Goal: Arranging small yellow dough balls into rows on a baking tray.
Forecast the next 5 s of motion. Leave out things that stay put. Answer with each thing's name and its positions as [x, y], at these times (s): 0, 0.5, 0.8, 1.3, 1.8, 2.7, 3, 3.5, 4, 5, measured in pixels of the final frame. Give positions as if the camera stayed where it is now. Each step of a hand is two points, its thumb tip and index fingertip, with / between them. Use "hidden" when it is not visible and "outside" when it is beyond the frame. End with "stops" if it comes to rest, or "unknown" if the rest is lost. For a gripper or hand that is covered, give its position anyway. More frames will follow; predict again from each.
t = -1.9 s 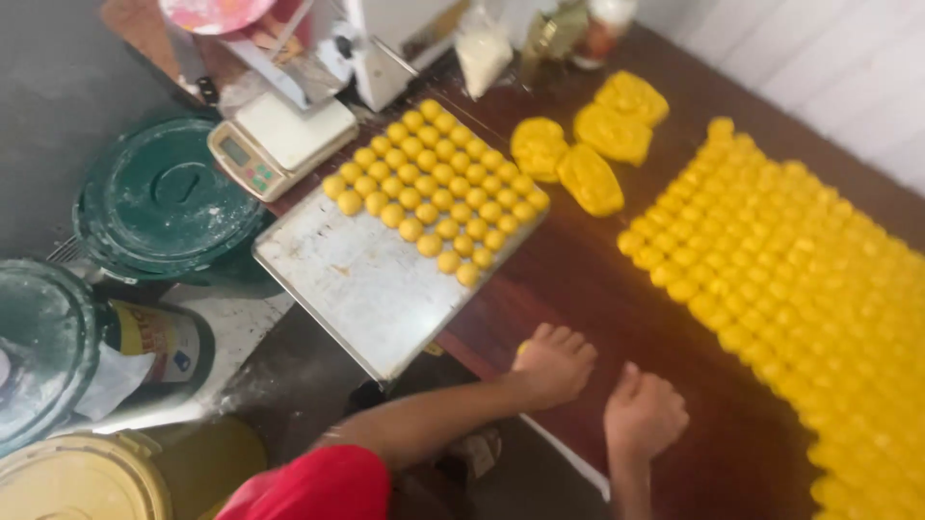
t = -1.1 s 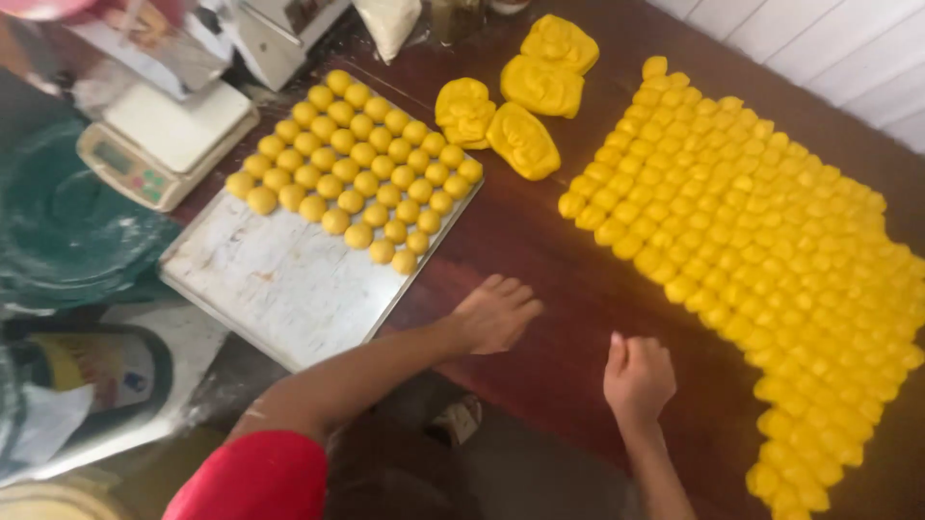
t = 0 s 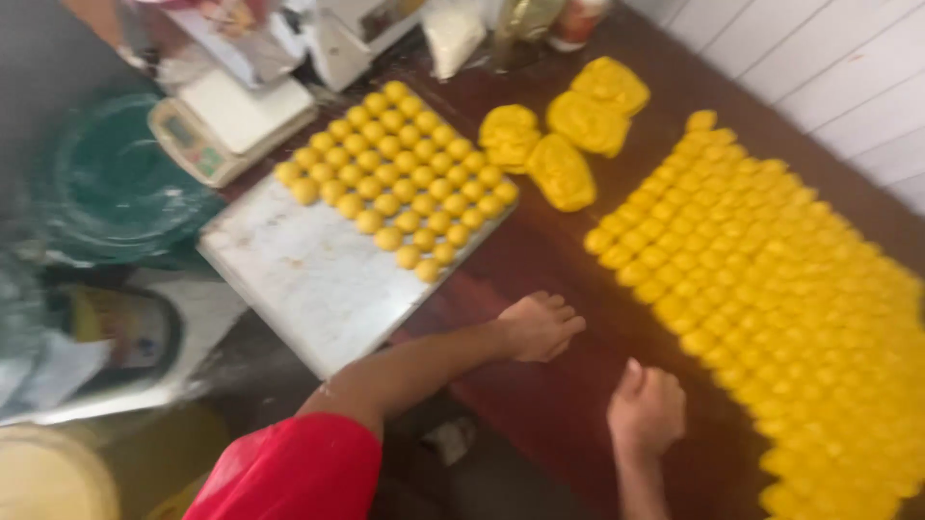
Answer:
small yellow dough ball: hidden hidden hidden hidden [527, 325] [330, 215] [331, 213] [321, 207] stops
small yellow dough ball: hidden hidden hidden hidden [658, 418] [353, 226] [346, 224] [340, 219] stops
left hand: [571, 347]/[577, 334] [554, 326]/[552, 318] [569, 350]/[569, 344] [574, 339]/[573, 331] [521, 334]/[531, 317] [303, 210]/[313, 190] [307, 207]/[318, 192] [312, 222]/[323, 196] [299, 322]/[301, 292] [379, 244]/[392, 229]
right hand: [630, 367]/[634, 389] [633, 374]/[641, 394] [609, 352]/[618, 375] [611, 351]/[623, 374] [647, 419]/[666, 407] [327, 219]/[335, 200] [318, 233]/[333, 209] [445, 321]/[460, 308] [426, 277]/[450, 246] [631, 454]/[655, 459]

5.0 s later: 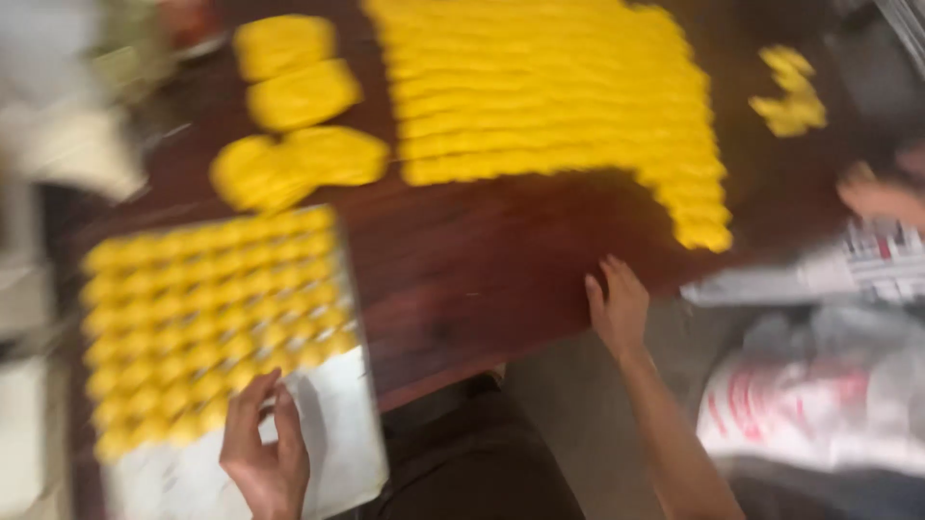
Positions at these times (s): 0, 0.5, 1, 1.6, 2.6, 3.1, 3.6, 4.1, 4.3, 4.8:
small yellow dough ball: hidden [709, 234] [613, 266] [511, 365] hidden hidden hidden hidden hidden hidden
small yellow dough ball: hidden hidden [612, 250] [538, 343] hidden hidden hidden hidden hidden hidden
left hand: [285, 392]/[277, 370] [694, 262]/[709, 232] [619, 252]/[618, 244] [506, 354]/[488, 354] [444, 311]/[437, 300] [459, 295]/[450, 279] [459, 294]/[456, 280] [454, 276]/[451, 264] [480, 264]/[473, 255] [462, 257]/[456, 249]
right hand: [590, 279]/[603, 263] [601, 291]/[625, 263] [618, 276]/[631, 254] [539, 350]/[534, 330] [550, 248]/[560, 245] [554, 241]/[571, 252] [556, 237]/[571, 246] [561, 251]/[575, 258] [544, 228]/[561, 241] [539, 225]/[559, 236]

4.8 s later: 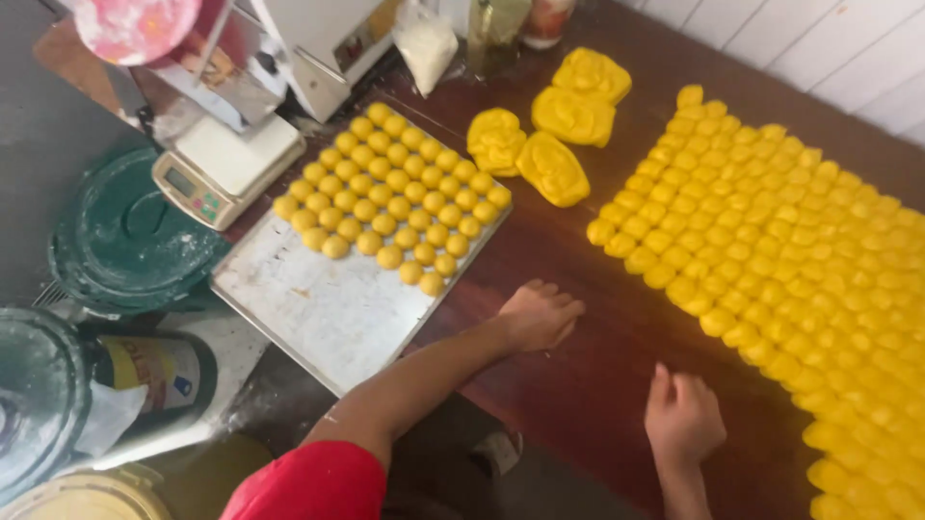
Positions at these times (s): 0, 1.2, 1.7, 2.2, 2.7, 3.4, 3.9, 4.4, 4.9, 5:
small yellow dough ball: hidden [404, 308] [366, 265] stops
small yellow dough ball: hidden [531, 385] [365, 267] stops
left hand: [570, 322]/[572, 312] [381, 318]/[378, 285] [342, 263]/[346, 243] [323, 316]/[321, 276] [241, 394]/[217, 360] [252, 303]/[242, 276] [252, 300]/[250, 279] [211, 356]/[209, 339] [230, 387]/[224, 370] [224, 364]/[211, 353]
right hand: [661, 367]/[670, 394] [524, 383]/[538, 376] [342, 268]/[357, 249] [475, 238]/[498, 197] [481, 256]/[487, 215] [440, 286]/[453, 248] [441, 279]/[472, 245] [472, 251]/[491, 210] [465, 266]/[477, 221] [462, 268]/[485, 220]

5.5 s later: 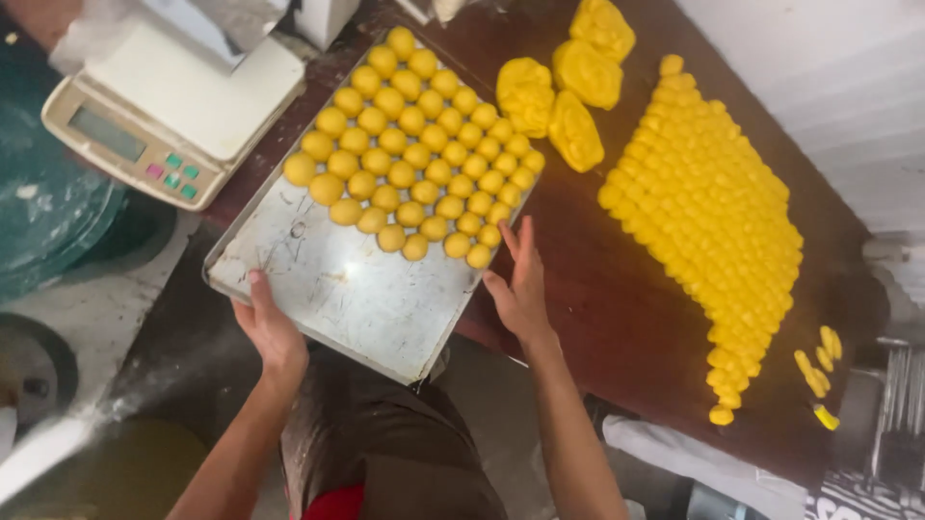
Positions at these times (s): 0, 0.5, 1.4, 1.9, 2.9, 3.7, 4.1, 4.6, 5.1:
small yellow dough ball: hidden hidden hidden hidden [764, 433] [736, 436] [652, 383] hidden hidden
left hand: [258, 273]/[251, 254] [201, 344]/[195, 321] [470, 299]/[462, 274] [453, 302]/[459, 269] [473, 287]/[473, 261] [738, 402]/[731, 388] [554, 333]/[546, 327] [571, 337]/[579, 327] [597, 304]/[595, 297]
right hand: [486, 273]/[529, 220] [508, 300]/[543, 244] [477, 298]/[508, 264] [472, 274]/[490, 252] [651, 378]/[666, 372] [730, 433]/[729, 434] [639, 367]/[650, 369] [632, 330]/[639, 346] [634, 295]/[643, 309]

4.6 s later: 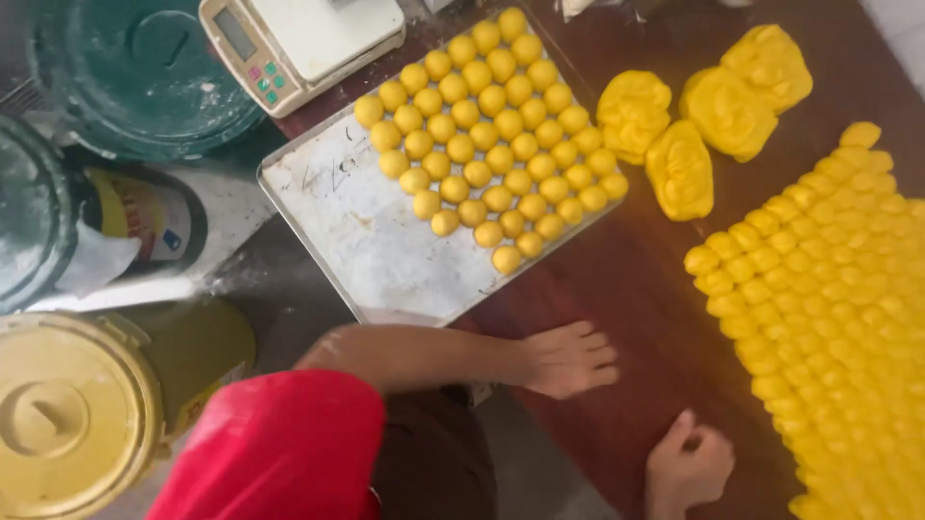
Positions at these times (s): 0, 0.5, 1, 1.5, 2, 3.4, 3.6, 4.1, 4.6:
small yellow dough ball: hidden hidden hidden hidden hidden [616, 387] [525, 299] [470, 288] [480, 320]
left hand: [588, 384]/[603, 377] [635, 358]/[635, 349] [621, 374]/[636, 364] [612, 357]/[634, 331] [613, 363]/[629, 346] [429, 244]/[448, 217] [423, 225]/[435, 209] [367, 108]/[383, 88] [414, 183]/[433, 153]
right hand: [680, 415]/[683, 439] [695, 372]/[702, 395] [716, 379]/[716, 399] [727, 342]/[725, 368] [711, 376]/[710, 401] [630, 392]/[637, 376] [546, 312]/[550, 293] [469, 279]/[467, 292] [479, 305]/[479, 319]

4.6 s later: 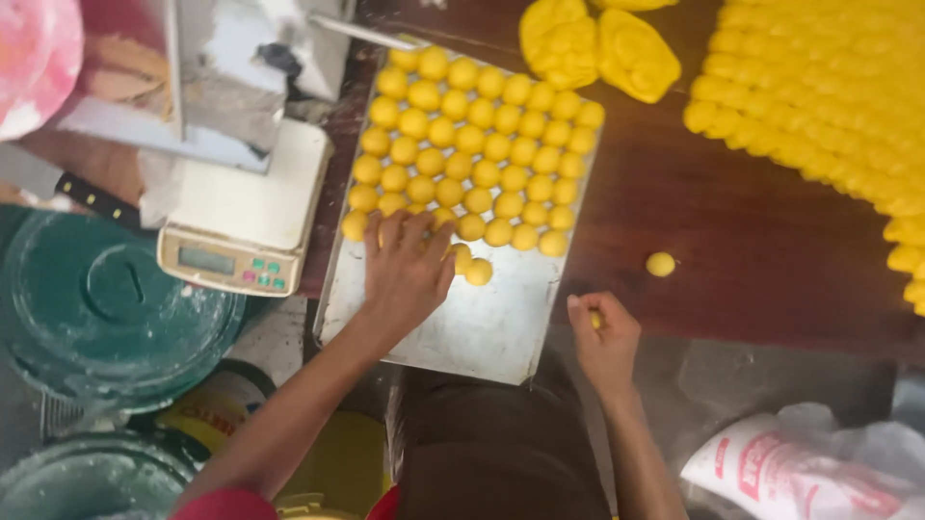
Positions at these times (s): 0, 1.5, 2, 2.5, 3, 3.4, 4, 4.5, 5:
small yellow dough ball: [596, 319] [636, 307] [635, 310] [638, 316] [633, 309] [631, 310] [630, 313] [591, 318] [498, 281]
left hand: [454, 256]/[451, 221] [449, 260]/[425, 225] [524, 277]/[512, 239] [564, 278]/[559, 244] [437, 216]/[399, 172] [469, 236]/[434, 195] [570, 258]/[554, 220] [417, 286]/[428, 251] [408, 270]/[409, 240]
right hand: [573, 300]/[579, 308] [622, 286]/[626, 296] [621, 292]/[627, 297] [623, 299]/[628, 303] [619, 289]/[625, 298] [616, 290]/[623, 298] [617, 295]/[623, 299] [567, 302]/[574, 293] [481, 267]/[489, 245]

